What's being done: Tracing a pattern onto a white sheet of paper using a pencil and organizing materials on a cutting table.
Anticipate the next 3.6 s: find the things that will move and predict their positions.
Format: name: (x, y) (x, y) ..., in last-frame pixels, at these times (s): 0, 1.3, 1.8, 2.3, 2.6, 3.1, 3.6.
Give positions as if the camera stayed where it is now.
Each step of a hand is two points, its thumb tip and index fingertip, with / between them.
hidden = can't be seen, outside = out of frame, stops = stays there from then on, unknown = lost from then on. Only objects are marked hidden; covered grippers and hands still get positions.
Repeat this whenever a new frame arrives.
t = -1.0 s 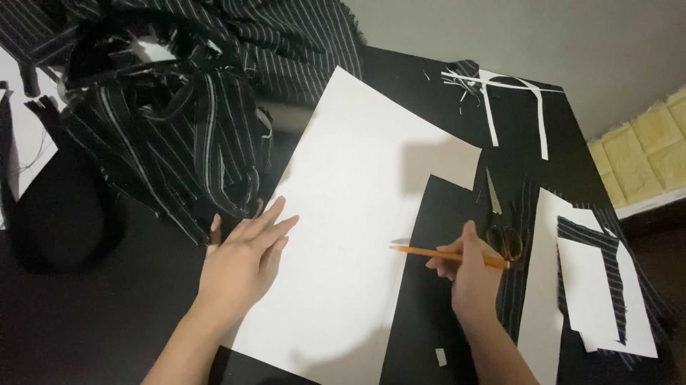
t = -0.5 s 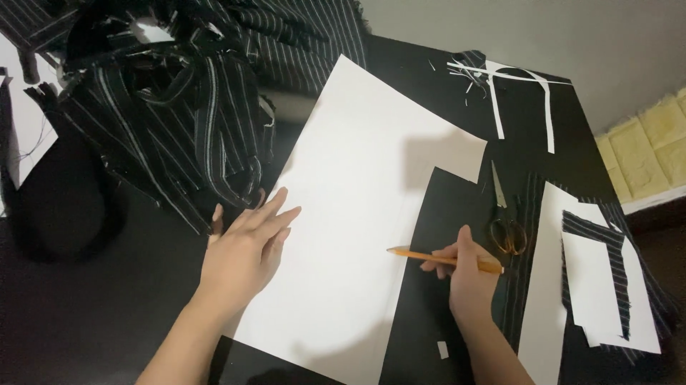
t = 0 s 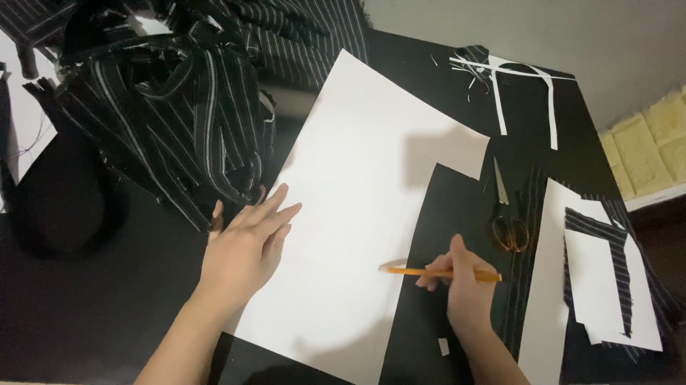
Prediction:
orange pencil: (441, 273) (446, 269) (442, 290) (437, 318) (433, 336) (425, 365) (475, 364)
right hand: (458, 238)/(427, 272) (468, 239)/(433, 267) (465, 259)/(429, 287) (459, 282)/(422, 312) (452, 298)/(416, 327) (442, 320)/(412, 352) (496, 316)/(479, 350)

